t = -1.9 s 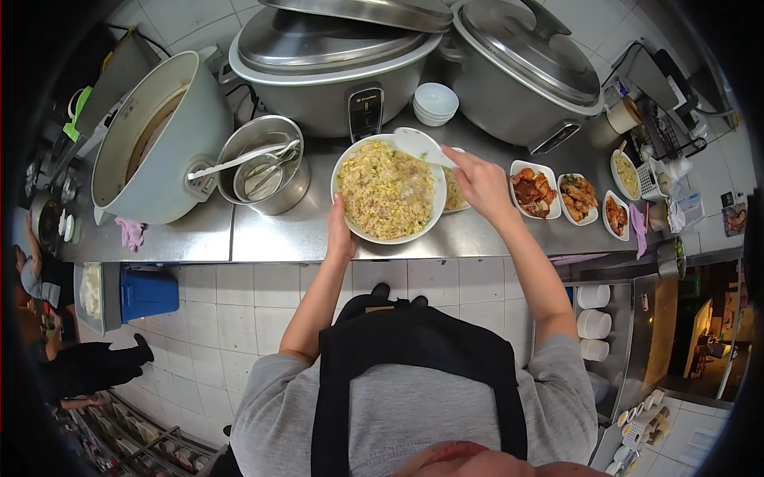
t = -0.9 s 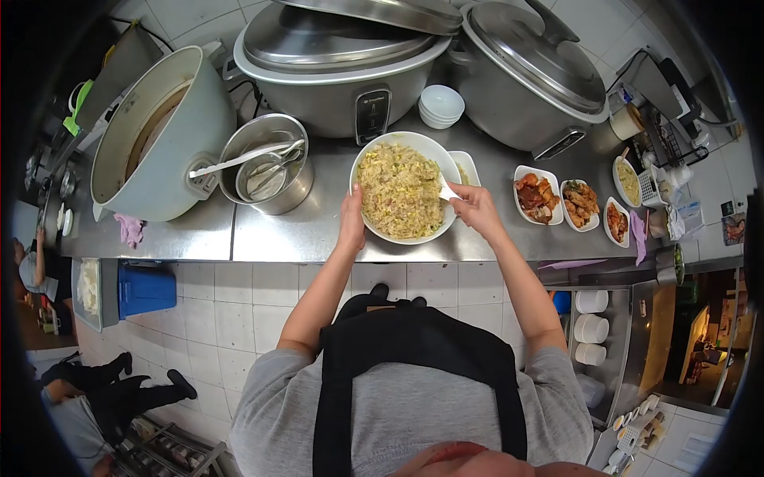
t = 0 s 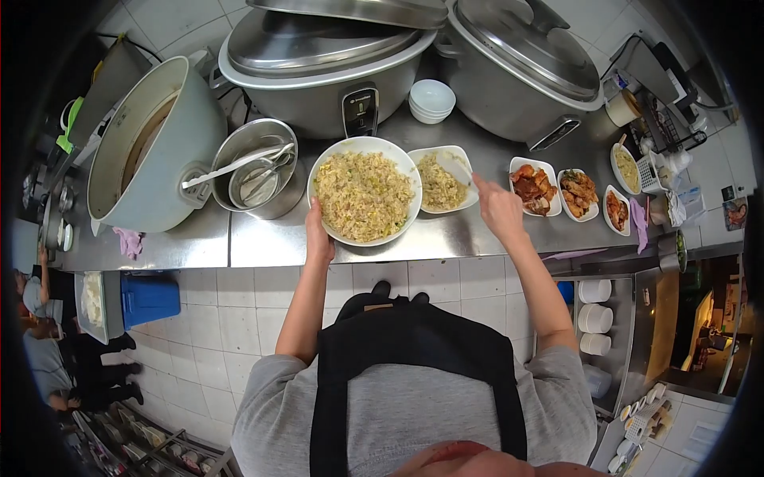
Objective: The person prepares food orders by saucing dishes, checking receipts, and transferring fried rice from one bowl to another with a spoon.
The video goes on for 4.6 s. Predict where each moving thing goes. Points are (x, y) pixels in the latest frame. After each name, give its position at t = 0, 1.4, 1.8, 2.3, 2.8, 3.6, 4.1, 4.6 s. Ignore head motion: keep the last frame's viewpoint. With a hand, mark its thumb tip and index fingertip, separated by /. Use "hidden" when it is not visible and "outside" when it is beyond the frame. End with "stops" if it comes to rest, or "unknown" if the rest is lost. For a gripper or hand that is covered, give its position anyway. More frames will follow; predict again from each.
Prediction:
large round white bowl of fried rice: (364, 192) (367, 184) (353, 192) (366, 181) (386, 184) (367, 194) (378, 191) (385, 189)
white plastic rice spoon: (457, 171) (459, 170) (463, 164) (414, 173) (416, 181) (457, 164) (412, 177) (402, 179)
left hand: (312, 197)/(331, 192) (317, 198)/(332, 189) (304, 207)/(318, 199) (322, 198)/(333, 189) (339, 197)/(350, 190) (318, 204)/(334, 197) (327, 198)/(344, 191) (332, 197)/(346, 192)
right hand: (486, 195)/(479, 178) (479, 192)/(474, 176) (488, 189)/(481, 171) (448, 193)/(438, 175) (423, 191)/(419, 174) (486, 187)/(477, 165) (449, 192)/(434, 174) (420, 202)/(417, 183)

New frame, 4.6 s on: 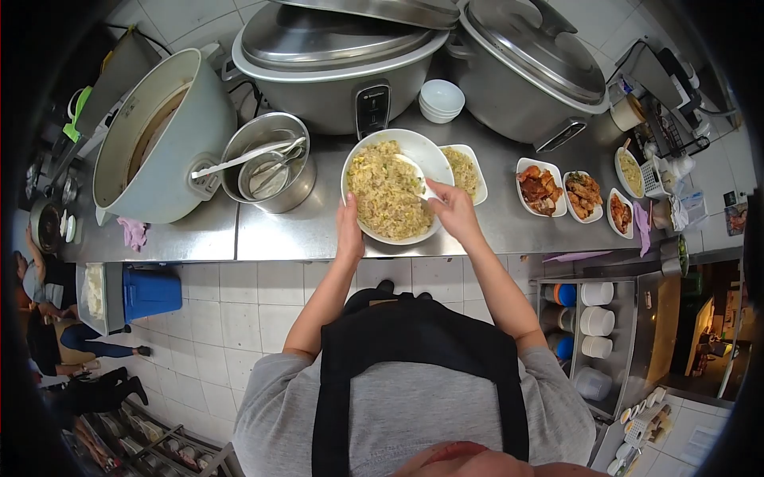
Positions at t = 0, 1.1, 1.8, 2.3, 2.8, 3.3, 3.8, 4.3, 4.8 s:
large round white bowl of fried rice: (398, 187) (367, 203) (358, 212) (364, 200) stops
white plastic rice spoon: (415, 178) (470, 168) (483, 182) (477, 179) (475, 165) (478, 156) (476, 157) (468, 148) (467, 152)
left hand: (346, 193)/(359, 188) (315, 211)/(333, 205) (309, 212)/(322, 207) (313, 191)/(324, 199) (331, 220)/(316, 201) (344, 206)/(339, 199) (438, 225)/(436, 216) (419, 228)/(421, 218) (419, 188)/(416, 180)
right hand: (433, 200)/(430, 182) (488, 191)/(486, 172) (493, 199)/(491, 180) (486, 197)/(488, 179) (493, 195)/(493, 176) (501, 182)/(499, 163) (503, 179)/(499, 160) (494, 174)/(488, 154) (490, 181)/(487, 161)

